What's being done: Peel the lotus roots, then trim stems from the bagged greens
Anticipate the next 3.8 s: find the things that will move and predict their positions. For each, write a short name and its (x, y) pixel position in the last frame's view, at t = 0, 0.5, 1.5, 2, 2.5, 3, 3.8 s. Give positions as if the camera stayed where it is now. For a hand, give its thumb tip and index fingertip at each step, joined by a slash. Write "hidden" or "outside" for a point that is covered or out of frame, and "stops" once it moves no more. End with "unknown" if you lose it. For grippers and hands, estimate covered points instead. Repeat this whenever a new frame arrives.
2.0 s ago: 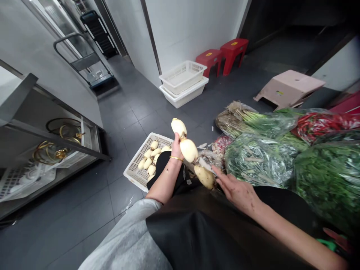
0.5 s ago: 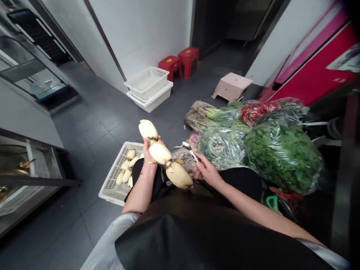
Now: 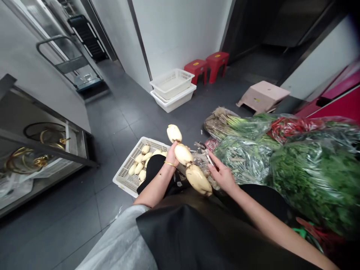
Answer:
metal vegetable peeler: (206, 154) (197, 151) (188, 152) (193, 154) (190, 148) stops
right hand: (207, 162)/(204, 150) (207, 169)/(201, 156) (204, 169)/(197, 158) (201, 161)/(195, 150) (203, 165)/(197, 153) (204, 169)/(198, 157) (203, 168)/(196, 156)

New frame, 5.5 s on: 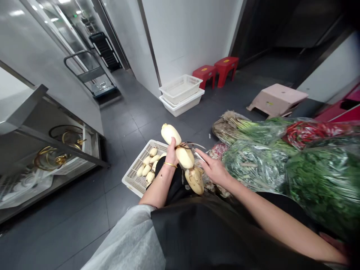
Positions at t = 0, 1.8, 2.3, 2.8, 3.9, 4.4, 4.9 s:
three-segment lotus root: (184, 157) (185, 160) (189, 159) (189, 151) hidden (187, 141) (187, 133)
metal vegetable peeler: (192, 150) (227, 172) (211, 162) (202, 155) (213, 165) (230, 173) (223, 140)
right hand: (204, 169)/(198, 156) (237, 181)/(225, 171) (224, 176)/(213, 167) (217, 169)/(209, 157) (221, 177)/(213, 163) (239, 181)/(236, 173) (217, 144)/(218, 146)

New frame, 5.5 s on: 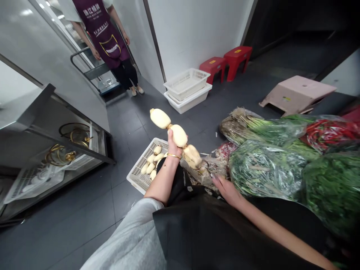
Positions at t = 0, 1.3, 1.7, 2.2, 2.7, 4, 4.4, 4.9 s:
three-segment lotus root: (178, 136) (180, 136) (176, 136) (168, 133) (176, 142) (181, 136) (173, 133) (169, 134)
metal vegetable peeler: (210, 172) (218, 167) (217, 178) (218, 155) hidden (219, 170) (208, 165) (196, 157)
left hand: (169, 128)/(177, 127) (170, 126)/(182, 126) (166, 127)/(176, 125) (152, 129)/(175, 122) (176, 135)/(178, 137) (181, 139)/(185, 132) (164, 127)/(177, 129) (158, 132)/(174, 126)
right hand: (214, 178)/(217, 186) (219, 175)/(223, 179) (218, 182)/(223, 185) (221, 170)/(220, 172) unknown

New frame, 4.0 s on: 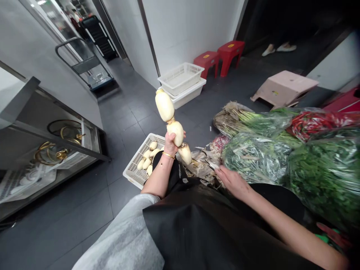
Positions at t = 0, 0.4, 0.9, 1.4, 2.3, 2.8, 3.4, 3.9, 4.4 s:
three-segment lotus root: (175, 132) (167, 129) (164, 130) (167, 132) (165, 131) (160, 128) (168, 123) (174, 127) (171, 124)
metal vegetable peeler: (211, 164) (201, 160) (189, 152) (196, 158) (210, 175) (217, 182) (215, 140) (202, 150) (215, 162)
left hand: (175, 134)/(179, 128) (159, 124)/(171, 125) (153, 128)/(169, 123) (156, 127)/(172, 120) (152, 127)/(172, 117) (153, 126)/(169, 116) (159, 118)/(176, 108) (182, 127)/(181, 126) (175, 132)/(178, 128)
right hand: (212, 173)/(215, 179) (211, 172)/(211, 176) (204, 164)/(205, 171) (206, 169)/(206, 174) (213, 174)/(215, 181) (218, 179)/(221, 186) (212, 154)/(213, 158) (208, 158)/(211, 161) (216, 169)/(218, 175)

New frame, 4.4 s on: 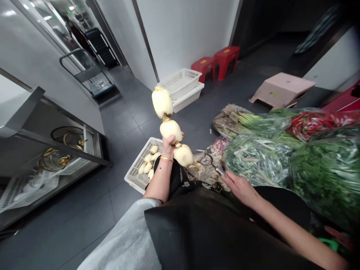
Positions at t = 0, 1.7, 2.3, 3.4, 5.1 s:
three-segment lotus root: (170, 130) (167, 125) (185, 130) (171, 135) (175, 129)
metal vegetable peeler: (216, 168) (229, 179) (201, 160) (212, 180) (221, 178)
left hand: (175, 139)/(178, 134) (163, 127)/(175, 111) (183, 133)/(184, 131) (181, 135)/(175, 132) (182, 133)/(178, 129)
right hand: (217, 175)/(220, 181) (227, 182)/(230, 190) (196, 166)/(201, 167) (217, 180)/(220, 183) (221, 175)/(225, 178)

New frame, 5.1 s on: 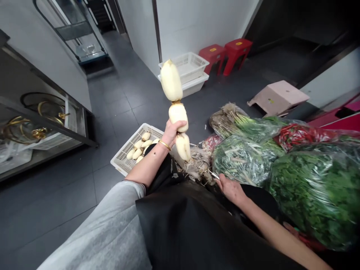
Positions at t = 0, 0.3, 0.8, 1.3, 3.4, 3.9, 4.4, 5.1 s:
three-segment lotus root: (178, 116) (175, 114) (162, 107) (170, 110) hidden hidden hidden hidden
metal vegetable peeler: (212, 173) (200, 159) (203, 172) (210, 164) (211, 164) hidden hidden hidden
short unpeeled lotus root: hidden hidden hidden hidden (194, 153) (193, 155) (201, 156) (219, 162)
clear plastic bag with peelings: (195, 163) (195, 163) (195, 163) (195, 163) (195, 163) (195, 163) (195, 163) (199, 152)
left hand: (186, 121)/(181, 116) (184, 119)/(177, 114) (172, 107)/(165, 106) (179, 110)/(173, 112) (195, 155)/(194, 152) (197, 148)/(199, 154) (209, 147)/(207, 148) (231, 137)/(229, 141)
right hand: (213, 171)/(216, 173) (201, 164)/(203, 165) (204, 171)/(206, 172) (209, 170)/(212, 171) (212, 165)/(214, 170) unknown

